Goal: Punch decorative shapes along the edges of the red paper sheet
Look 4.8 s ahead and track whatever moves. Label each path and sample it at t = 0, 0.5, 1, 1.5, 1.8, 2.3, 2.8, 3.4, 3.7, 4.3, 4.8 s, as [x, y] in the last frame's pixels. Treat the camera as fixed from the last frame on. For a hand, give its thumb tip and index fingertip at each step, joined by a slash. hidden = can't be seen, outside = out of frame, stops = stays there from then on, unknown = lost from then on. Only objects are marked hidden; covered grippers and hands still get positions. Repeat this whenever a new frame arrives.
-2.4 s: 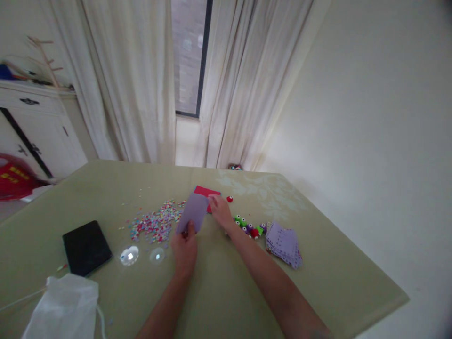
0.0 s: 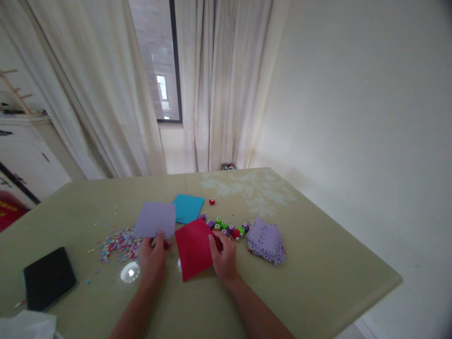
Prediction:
red paper sheet: [194, 248] [201, 242] [197, 242] [197, 242] [196, 247] [187, 257] [185, 258] [185, 257] [186, 256] [188, 258] [189, 261]
plain lavender paper sheet: [156, 220] [180, 209] stops
left hand: [163, 228]/[162, 236] [177, 219]/[172, 218] [179, 243]/[180, 249] [180, 246]/[181, 249] [186, 250]/[184, 249] [197, 258]/[191, 253] [196, 257]/[187, 251] [194, 255]/[186, 245] [192, 253]/[187, 244] [190, 251]/[189, 248] [178, 247]/[178, 249]
right hand: [212, 234]/[208, 234] [219, 229]/[215, 231] [214, 233]/[213, 236] [216, 232]/[214, 239] [211, 235]/[209, 238] [205, 244]/[190, 249] [199, 259]/[182, 256] [188, 275]/[187, 262] stops

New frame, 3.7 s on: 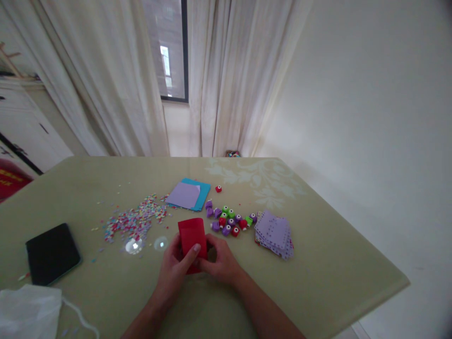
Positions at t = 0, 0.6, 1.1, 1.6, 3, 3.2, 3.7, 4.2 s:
red paper sheet: [192, 243] [193, 245] [195, 248] [194, 249] [194, 251] [195, 251] stops
left hand: [199, 242]/[193, 231] [197, 240]/[195, 235] [185, 235]/[184, 236] [185, 235]/[183, 239] [180, 233]/[179, 233] stops
right hand: [194, 262]/[195, 249] [195, 263]/[196, 247] [195, 264]/[195, 249] [193, 264]/[194, 257] [194, 266]/[196, 263] [194, 266]/[196, 262] [191, 266]/[193, 259] [191, 266]/[192, 259]

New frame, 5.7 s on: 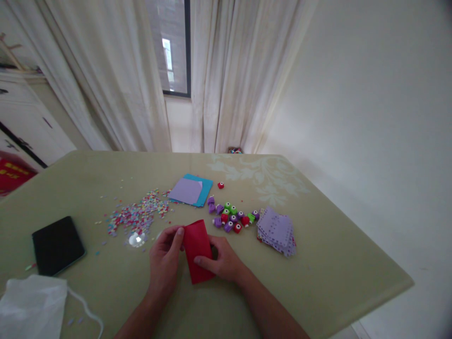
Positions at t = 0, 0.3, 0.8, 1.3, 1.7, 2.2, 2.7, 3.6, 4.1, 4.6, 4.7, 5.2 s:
red paper sheet: [199, 250] [198, 250] [198, 249] [201, 236] [203, 269] [206, 311] stops
bunch of colorful craft punches: [230, 217] [230, 217] [230, 217] [230, 217] [230, 217] [228, 217] [229, 215] [228, 219] [227, 220] [223, 225] [221, 226] [161, 232]
left hand: [184, 228]/[183, 230] [183, 228]/[183, 230] [183, 228]/[185, 230] [195, 231]/[193, 231] [199, 250]/[194, 241] [214, 254]/[211, 234] [226, 232]/[226, 206] [226, 231]/[229, 207] [230, 232]/[232, 208] [226, 233]/[225, 210] [222, 235]/[220, 212] [169, 235]/[162, 215]
right hand: [192, 261]/[193, 250] [193, 261]/[194, 252] [194, 259]/[194, 243] [212, 235]/[202, 227] [258, 207]/[252, 203] [237, 214]/[248, 204] [230, 215]/[235, 205] [229, 213]/[231, 203] [229, 208]/[229, 202] [223, 216]/[220, 207] [218, 219]/[214, 209] [160, 224]/[156, 213]

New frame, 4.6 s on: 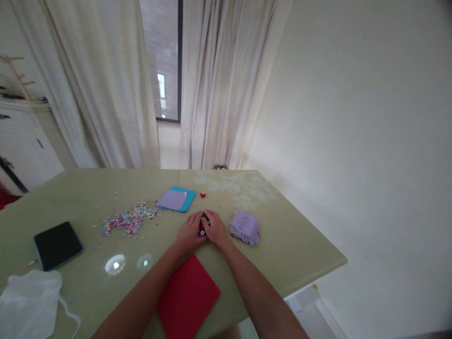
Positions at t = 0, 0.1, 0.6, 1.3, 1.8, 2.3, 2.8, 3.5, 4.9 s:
red paper sheet: [188, 298] [188, 298] [188, 298] [188, 298] [189, 303] [190, 299] [191, 298] [204, 251] [140, 209]
bunch of colorful craft punches: [203, 225] [201, 227] [149, 234] [149, 228] [143, 231] stops
left hand: [206, 232]/[206, 213] [202, 234]/[201, 215] [156, 237]/[151, 219] [143, 225]/[148, 228] [166, 243]/[162, 256] [155, 247]/[159, 254] [157, 246]/[157, 255] [159, 241]/[174, 237] [140, 225]/[136, 224]
right hand: [203, 218]/[201, 211] [199, 220]/[196, 213] [149, 226]/[146, 217] [166, 261]/[163, 242] [195, 324]/[184, 303] outside/[185, 297] outside/[186, 297] [210, 253]/[206, 249] [176, 240]/[177, 231]

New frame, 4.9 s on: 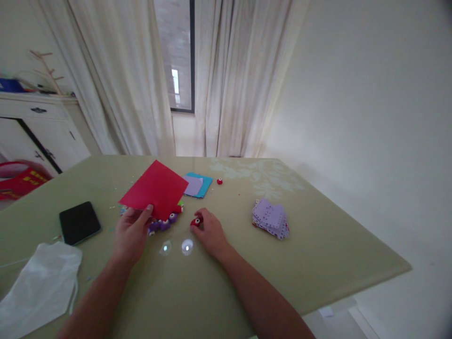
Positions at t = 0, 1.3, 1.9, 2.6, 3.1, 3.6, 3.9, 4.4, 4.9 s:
red paper sheet: [155, 191] [196, 200] [189, 197] [191, 193] [188, 193] [190, 194] [193, 197] [199, 207] [201, 213]
small red craft punch: [196, 222] [214, 210] [223, 206] [212, 216] [210, 214] [212, 211] [213, 212] [219, 209] [219, 208]
left hand: [154, 206]/[151, 206] [190, 208]/[189, 214] [183, 207]/[183, 211] [188, 207]/[182, 208] [189, 210]/[184, 211] [192, 211]/[187, 213] [188, 208]/[187, 212] [194, 215]/[190, 212] [193, 215]/[186, 222]
right hand: [193, 226]/[193, 217] [207, 209]/[208, 197] [216, 200]/[214, 205] [203, 215]/[205, 212] [201, 216]/[204, 210] [207, 211]/[210, 208] [204, 214]/[210, 209] [209, 210]/[214, 205] [210, 208]/[214, 206]

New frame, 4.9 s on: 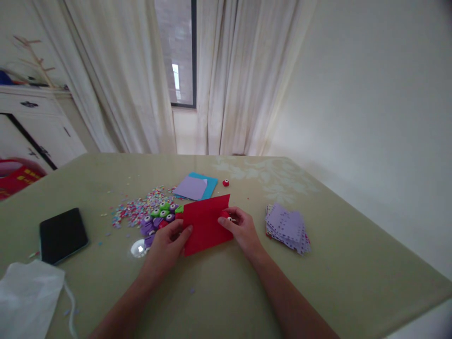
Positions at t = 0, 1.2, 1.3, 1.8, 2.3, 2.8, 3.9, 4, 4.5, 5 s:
red paper sheet: [208, 224] [197, 209] [197, 209] [197, 209] [197, 225] [195, 207] [203, 215] [204, 215] [188, 198] [183, 195]
small red craft punch: [227, 217] [231, 209] [230, 209] [230, 211] [230, 212] [220, 218] [228, 213] [229, 213] [221, 220] [216, 226]
left hand: [197, 226]/[189, 234] [194, 222]/[186, 223] [194, 222]/[186, 223] [197, 221]/[189, 224] [192, 229]/[186, 226] [195, 222]/[188, 222] [203, 230]/[200, 228] [203, 229]/[198, 227] [193, 220]/[186, 221] [190, 219]/[182, 224]
right hand: [217, 218]/[222, 214] [232, 206]/[231, 204] [231, 207]/[231, 204] [231, 206]/[229, 208] [231, 206]/[230, 209] [217, 221]/[217, 213] [224, 216]/[225, 210] [228, 210]/[227, 208] [222, 216]/[215, 217] [213, 226]/[207, 225]

